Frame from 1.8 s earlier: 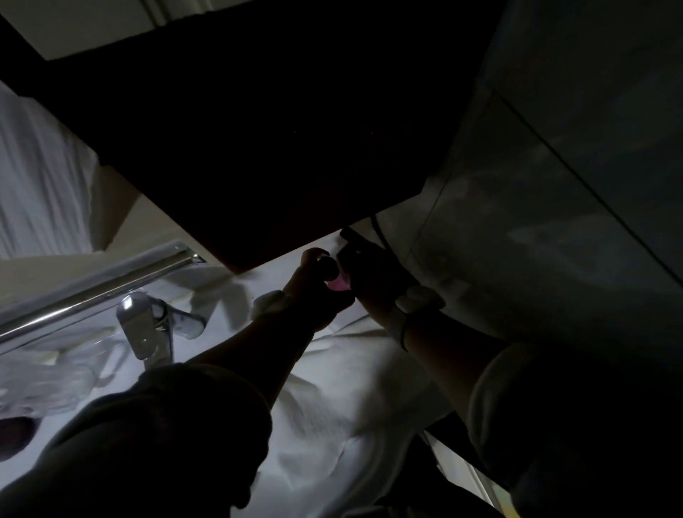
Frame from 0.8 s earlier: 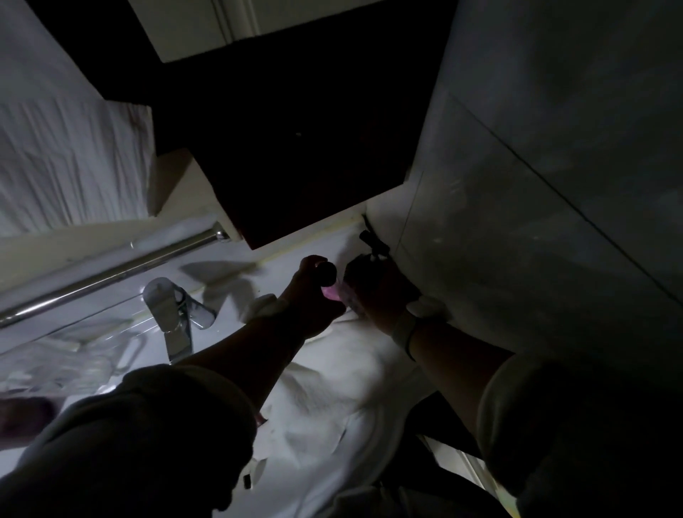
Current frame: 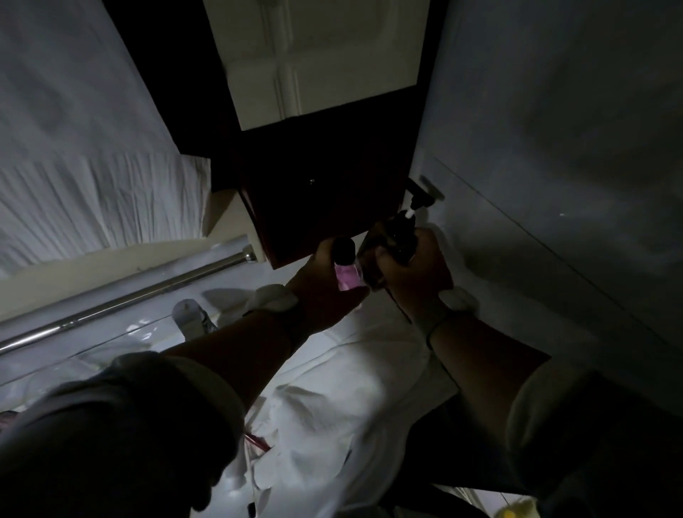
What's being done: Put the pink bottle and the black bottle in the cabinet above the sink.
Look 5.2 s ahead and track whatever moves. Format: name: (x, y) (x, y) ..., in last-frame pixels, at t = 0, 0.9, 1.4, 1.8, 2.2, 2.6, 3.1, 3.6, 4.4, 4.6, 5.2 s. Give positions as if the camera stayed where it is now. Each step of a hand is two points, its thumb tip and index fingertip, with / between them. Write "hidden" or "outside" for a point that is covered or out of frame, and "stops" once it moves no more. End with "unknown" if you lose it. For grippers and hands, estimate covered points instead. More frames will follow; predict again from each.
pink bottle: (348, 274) (325, 213) (325, 207) (324, 207) (329, 193) (333, 183) stops
dark brown pump bottle: (388, 244) (370, 184) (360, 175) (364, 169) stops
left hand: (360, 288)/(342, 239) (355, 213)/(309, 165) (352, 206)/(298, 166) (352, 222)/(335, 220) (346, 212)/(332, 205) (350, 203)/(334, 175) (355, 197)/(332, 177) (349, 233)/(335, 218) (310, 444)/(297, 435) (277, 503)/(265, 495) outside
right hand: (379, 251)/(398, 240) (361, 185)/(374, 181) (369, 185)/(382, 148) (376, 226)/(386, 202) (364, 236)/(360, 206) (366, 238)/(364, 204) (367, 249)/(365, 213) (366, 277)/(361, 245) (342, 451)/(326, 421) (300, 508)/(286, 491) outside

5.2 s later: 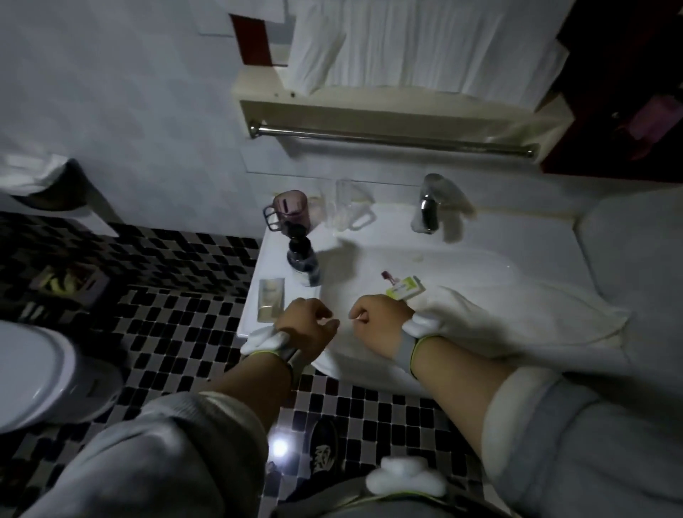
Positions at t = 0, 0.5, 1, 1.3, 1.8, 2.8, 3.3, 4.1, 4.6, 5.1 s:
black pump bottle with white label: (302, 257) (302, 257) (302, 257) (303, 253) (310, 270) (353, 245) (403, 226) (594, 163) (663, 147) (667, 127)
silver cosmetic tube: (271, 299) (271, 299) (271, 292) (279, 292) (282, 297) (321, 244) (372, 214) (548, 146) (608, 130) (601, 129)
left hand: (338, 316)/(329, 310) (276, 304)/(275, 305) (276, 301)/(257, 288) (277, 301)/(263, 287) (274, 300)/(266, 298) (331, 257)/(331, 254) (372, 222)/(373, 219) (576, 161)/(545, 159) (632, 151)/(617, 126) (640, 150)/(614, 121)
right hand: (357, 316)/(351, 316) (320, 299)/(322, 299) (305, 273)/(328, 247) (290, 264)/(303, 246) (298, 280)/(307, 245) (329, 252)/(354, 238) (377, 237)/(406, 215) (554, 173)/(586, 158) (624, 156)/(654, 142) (626, 146)/(665, 118)

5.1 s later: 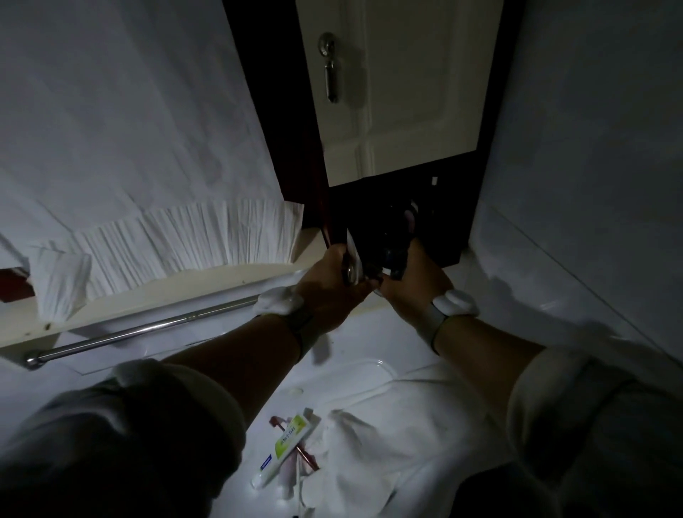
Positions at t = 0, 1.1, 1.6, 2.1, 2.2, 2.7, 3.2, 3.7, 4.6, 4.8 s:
black pump bottle with white label: (391, 252) (375, 245) stops
silver cosmetic tube: (353, 260) (345, 268) (348, 262) (354, 258) (353, 257) (358, 256) (369, 250) (357, 248) stops
left hand: (379, 278)/(357, 254) (367, 284)/(346, 252) (370, 279)/(353, 252) (377, 273)/(356, 252) (378, 274)/(355, 253) (386, 268)/(368, 255) (372, 268)/(372, 280) (356, 272)/(353, 262) (334, 314)/(333, 297) (321, 341)/(322, 330)
right hand: (369, 276)/(394, 239) (375, 238)/(395, 217) unknown

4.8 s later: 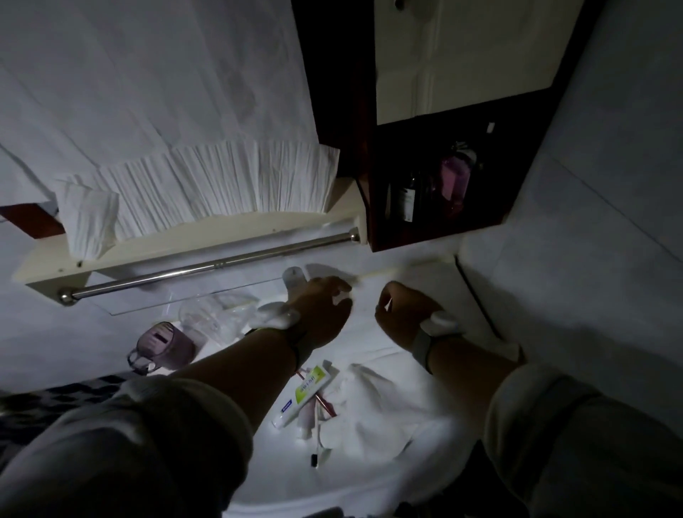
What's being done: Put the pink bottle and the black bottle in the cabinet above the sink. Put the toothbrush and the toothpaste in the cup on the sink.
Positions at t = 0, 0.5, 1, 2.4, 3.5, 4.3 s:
green and white toothpaste tube: (303, 394) (303, 394) (303, 394) (307, 386) (273, 380) (232, 354)
red toothbrush: (321, 399) (321, 399) (321, 399) (313, 396) (302, 375) (264, 352)
left hand: (351, 297)/(352, 285) (304, 354)/(305, 341) (291, 380)/(293, 372) (295, 401)/(299, 384) (281, 394)/(277, 386) (242, 360)/(239, 366)
right hand: (379, 303)/(385, 304) (337, 367)/(339, 368) (324, 393)/(329, 399) (314, 402)/(320, 400) (309, 382)/(311, 385) (277, 358)/(271, 352)

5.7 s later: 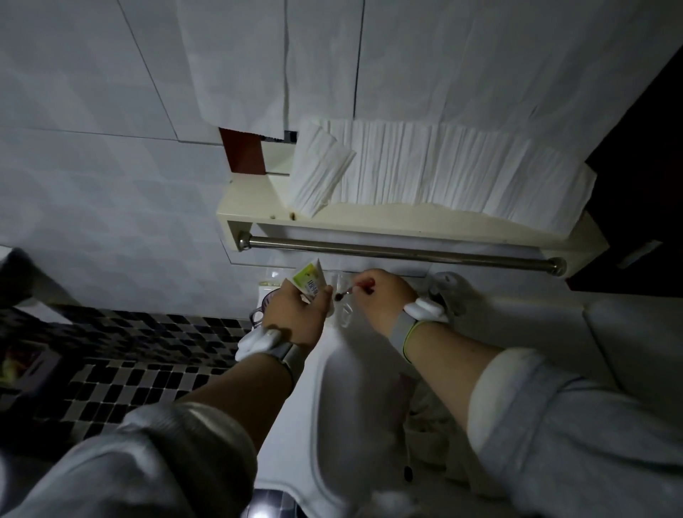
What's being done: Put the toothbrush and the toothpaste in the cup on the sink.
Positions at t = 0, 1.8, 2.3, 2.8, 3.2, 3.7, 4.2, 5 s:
green and white toothpaste tube: (309, 283) (340, 287) (346, 290) stops
pink toothpaste tube: (402, 401) (402, 401) (402, 401) (402, 401) (402, 401) (402, 401) (404, 398) (381, 414)
white toothbrush with black bristles: (407, 454) (407, 454) (407, 454) (407, 454) (407, 454) (407, 454) (410, 448) (423, 409)
left hand: (326, 283)/(315, 290) (353, 287)/(335, 281) (346, 311)/(326, 302) (372, 383)/(359, 381) (384, 418)/(375, 415) (390, 431)/(383, 424) (413, 388)/(399, 398) (387, 409)/(386, 412)
right hand: (360, 284)/(357, 290) (378, 298)/(376, 298) (380, 315)/(390, 310) (410, 398)/(409, 393) (417, 428)/(418, 431) (404, 455)/(410, 455) (409, 453)/(411, 453) (413, 422)/(406, 430)

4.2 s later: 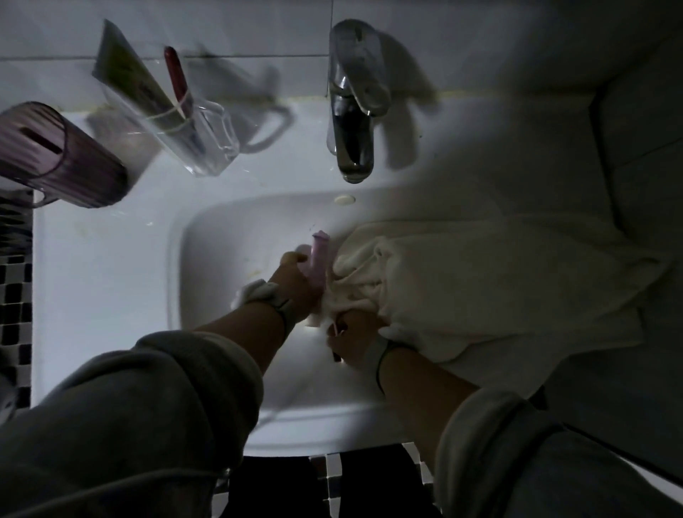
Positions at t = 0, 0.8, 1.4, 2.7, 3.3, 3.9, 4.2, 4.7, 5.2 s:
pink toothpaste tube: (317, 267) (267, 302) (211, 264) outside outside outside outside outside outside
white toothbrush with black bristles: (334, 320) (334, 286) (302, 257) outside outside outside outside stops
left hand: (330, 253)/(317, 266) (281, 292)/(279, 297) (221, 231)/(257, 286) outside outside outside outside outside (40, 176)/(34, 218)
right hand: (331, 327)/(338, 323) (321, 302)/(314, 312) (290, 237)/(288, 255) outside outside (23, 132)/(51, 166) (36, 144)/(69, 157) (165, 141)/(187, 163) (192, 140)/(191, 145)

